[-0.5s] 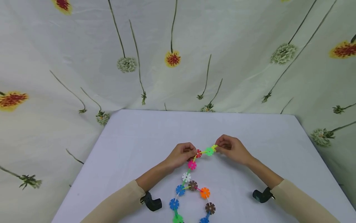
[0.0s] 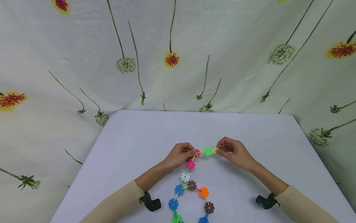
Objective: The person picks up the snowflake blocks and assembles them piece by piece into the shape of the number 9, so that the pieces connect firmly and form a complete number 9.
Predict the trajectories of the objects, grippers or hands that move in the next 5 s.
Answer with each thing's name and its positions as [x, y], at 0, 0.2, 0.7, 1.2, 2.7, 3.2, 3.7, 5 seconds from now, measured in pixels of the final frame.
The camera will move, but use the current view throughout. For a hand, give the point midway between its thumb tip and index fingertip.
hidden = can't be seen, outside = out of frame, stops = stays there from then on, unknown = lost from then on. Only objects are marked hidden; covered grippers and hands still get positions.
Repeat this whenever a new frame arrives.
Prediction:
yellow snowflake block: [215, 151] [215, 151] [215, 152] [215, 153] hidden hidden [227, 169] [230, 180]
multicolored snowflake block number 9: [191, 185] [191, 186] [192, 186] [192, 186] [197, 185] [200, 175] [197, 170] [210, 145]
left hand: [188, 153] [188, 153] [190, 153] [191, 154] [175, 182] [180, 171] [181, 160] [168, 140]
right hand: [210, 151] [209, 151] [209, 153] [209, 154] [199, 155] [209, 151] [209, 152] [211, 139]

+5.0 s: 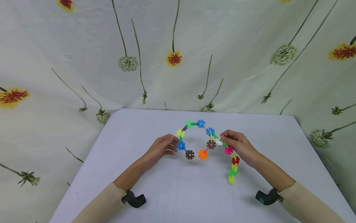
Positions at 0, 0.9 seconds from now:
yellow snowflake block: [231, 180] [197, 187]
left hand: [170, 139] [184, 131]
right hand: [212, 139] [210, 150]

